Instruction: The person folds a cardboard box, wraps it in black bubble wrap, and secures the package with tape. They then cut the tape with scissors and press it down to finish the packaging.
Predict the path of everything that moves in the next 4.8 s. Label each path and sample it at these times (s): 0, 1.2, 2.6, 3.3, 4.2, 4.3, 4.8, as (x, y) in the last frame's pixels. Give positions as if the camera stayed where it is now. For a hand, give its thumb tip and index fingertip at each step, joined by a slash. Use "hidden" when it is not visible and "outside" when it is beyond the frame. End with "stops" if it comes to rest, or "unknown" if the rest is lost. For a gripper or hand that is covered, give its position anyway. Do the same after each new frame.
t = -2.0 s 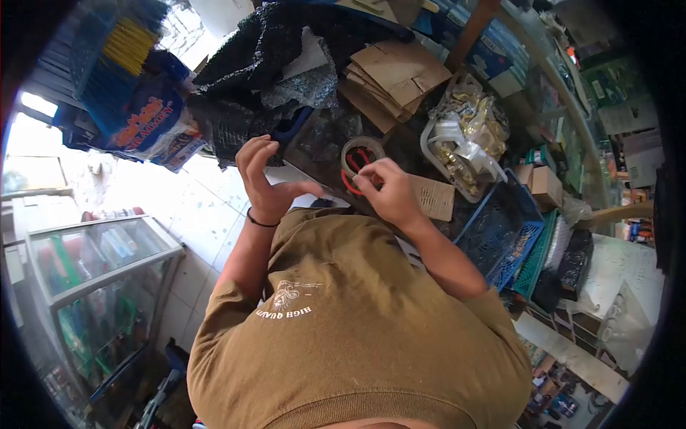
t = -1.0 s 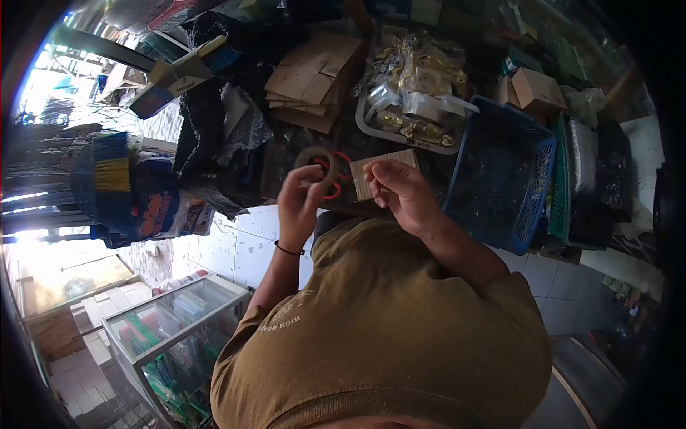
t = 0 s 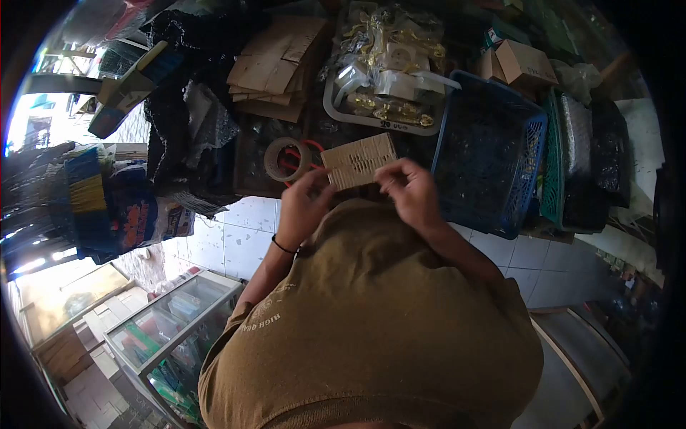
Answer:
small brown cardboard box: (359, 161) (359, 161) (369, 161) stops
strip of clear tape: (356, 179) (388, 159) (401, 160) (397, 157) stops
left hand: (335, 189)/(331, 175) (382, 163)/(387, 156) (362, 179)/(352, 137) (372, 185)/(373, 146) stops
right hand: (376, 177)/(378, 175) (408, 176)/(395, 161) (407, 151)/(404, 153) (401, 149)/(399, 150) stops

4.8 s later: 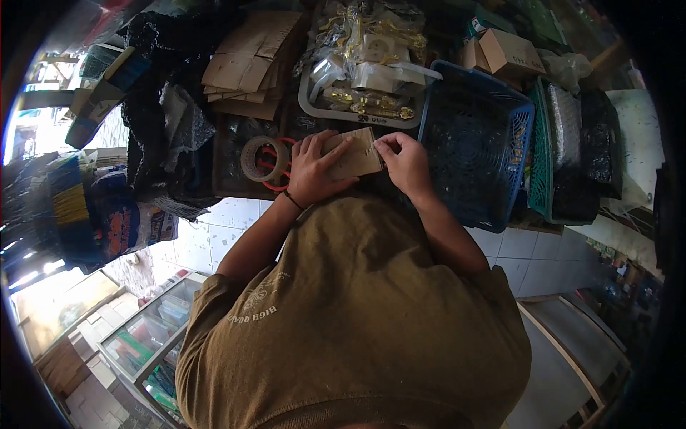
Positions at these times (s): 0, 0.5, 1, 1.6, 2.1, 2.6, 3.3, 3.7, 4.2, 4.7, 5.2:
small brown cardboard box: (351, 155) (351, 154) (352, 154) (350, 157) (347, 160) (347, 159) (349, 160) (332, 174) (288, 220) (241, 241) (313, 211)
right hand: (378, 141)/(380, 143) (377, 143)/(382, 145) (373, 141)/(385, 138) (369, 155)/(381, 156) (367, 140)/(371, 155) (370, 139)/(373, 152) (366, 162)/(373, 156) (346, 197)/(364, 174) (303, 241)/(323, 229) (257, 256)/(253, 241) (327, 227)/(341, 201)

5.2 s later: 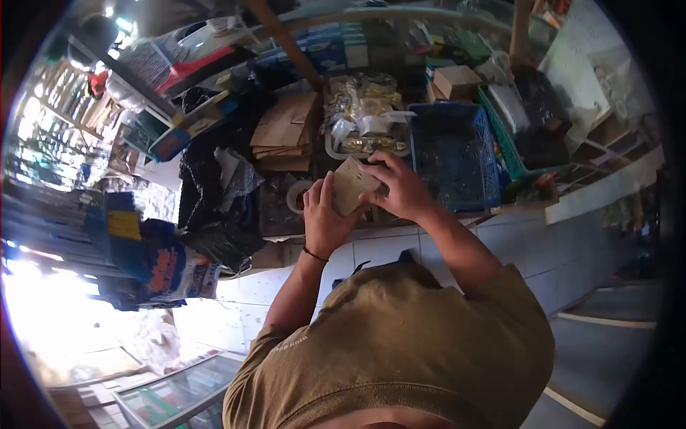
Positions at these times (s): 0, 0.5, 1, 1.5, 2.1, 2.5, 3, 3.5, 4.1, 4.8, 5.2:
small brown cardboard box: (354, 187) (386, 170) (405, 177) (377, 189) (352, 188) (355, 191) (358, 187) (358, 194) (359, 193) (366, 179) (363, 176)
left hand: (362, 210)/(332, 175) (356, 165)/(380, 157) (366, 175)/(394, 163) (346, 177)/(376, 173) (331, 183)/(361, 185) (332, 186)/(362, 189) (326, 199)/(331, 191) (329, 202)/(331, 194) (330, 199)/(326, 193) (329, 189)/(322, 177) (331, 181)/(332, 179)
right hand: (364, 195)/(369, 175) (428, 171)/(427, 169) (430, 154)/(420, 147) (388, 154)/(382, 154) (366, 154)/(360, 162) (366, 155)/(364, 165) (384, 167)/(382, 170) (382, 182)/(386, 184) (385, 181)/(385, 185) (383, 174)/(369, 179) (378, 177)/(362, 176)

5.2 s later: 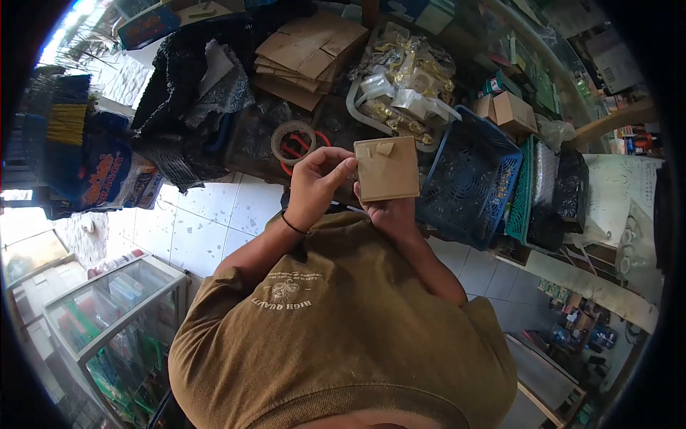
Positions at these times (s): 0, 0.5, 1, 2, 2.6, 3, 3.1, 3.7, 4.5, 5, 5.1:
small brown cardboard box: (386, 168) (386, 175) (379, 177) (388, 182) (379, 168) (370, 169) (364, 168) (357, 173) (359, 179) (356, 153) (353, 153)
left hand: (351, 161)/(351, 156) (352, 156)/(351, 147) (349, 157)/(349, 150) (367, 188)/(363, 161) (331, 158)/(338, 145) (338, 161)/(337, 139) (337, 164)/(336, 140) (351, 190)/(340, 147) (357, 198)/(362, 167) (319, 175)/(323, 137) (301, 168)/(303, 135)
right hand: (398, 173)/(380, 161) (367, 186)/(368, 169) (376, 188)/(367, 169) (395, 178)/(369, 173) (414, 172)/(392, 166) (413, 182)/(420, 169) (404, 183)/(419, 167) (424, 181)/(421, 153) (417, 222)/(432, 187) (384, 190)/(391, 171) (382, 183)/(379, 167)

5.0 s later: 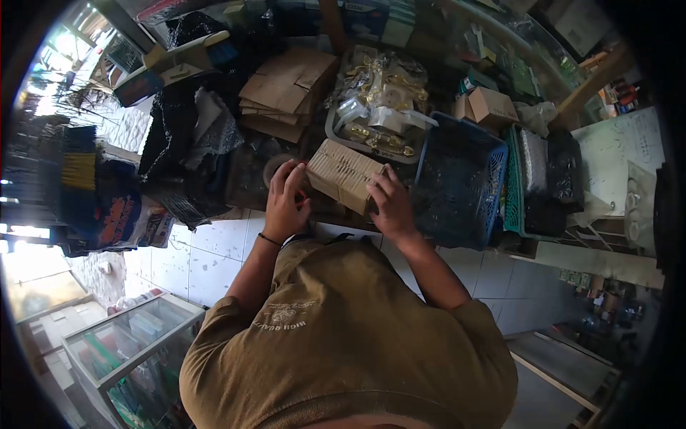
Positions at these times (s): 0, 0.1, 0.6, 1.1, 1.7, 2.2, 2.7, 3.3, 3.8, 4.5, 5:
black bubble wrap sheet: (174, 129) (174, 129) (174, 129) (174, 129) (161, 136) (224, 138) (285, 153) (339, 151) (335, 156) (337, 166) (332, 172)
left hand: (306, 201)/(303, 166) (290, 196)/(285, 166) (260, 178)/(258, 165) (241, 193)/(241, 183) (210, 203)/(210, 196) (237, 192)/(250, 189) (224, 185)/(229, 185) (367, 192)/(363, 179) (366, 195)/(366, 189) (369, 204)/(372, 200) (366, 222)/(367, 219)
right hand: (370, 206)/(369, 187) (368, 200)/(359, 185) (336, 183)/(332, 164) (207, 122)/(216, 115) (187, 141)/(187, 134) (286, 142)/(279, 127) (337, 164)/(350, 161) (386, 186)/(384, 186) (383, 193)/(381, 188) (379, 206)/(383, 212) (381, 210)/(376, 213)

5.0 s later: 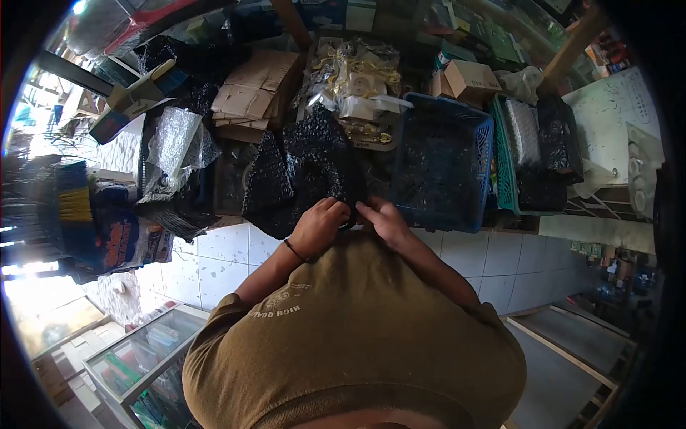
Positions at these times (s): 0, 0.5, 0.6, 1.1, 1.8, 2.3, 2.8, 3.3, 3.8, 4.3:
black bubble wrap sheet: (303, 172) (307, 171) (308, 169) (324, 183) (309, 324) (317, 211) (321, 226) (313, 230) (328, 219) (338, 217)
left hand: (343, 218)/(344, 214) (336, 214)/(335, 212) (324, 200)/(321, 197) (293, 158)/(284, 165) outside/(246, 393) (285, 238)/(281, 230) (301, 243)/(291, 244) (286, 237)/(275, 241) (295, 230)/(287, 235) (311, 226)/(308, 223)
right hand: (357, 204)/(354, 206) (357, 210)/(363, 219) (358, 212)/(365, 220) (354, 225)/(364, 226) (396, 294)/(395, 289) (363, 248)/(366, 243) (353, 246)/(353, 229) (353, 251)/(353, 246) (364, 236)/(375, 236) (379, 239)/(379, 232)

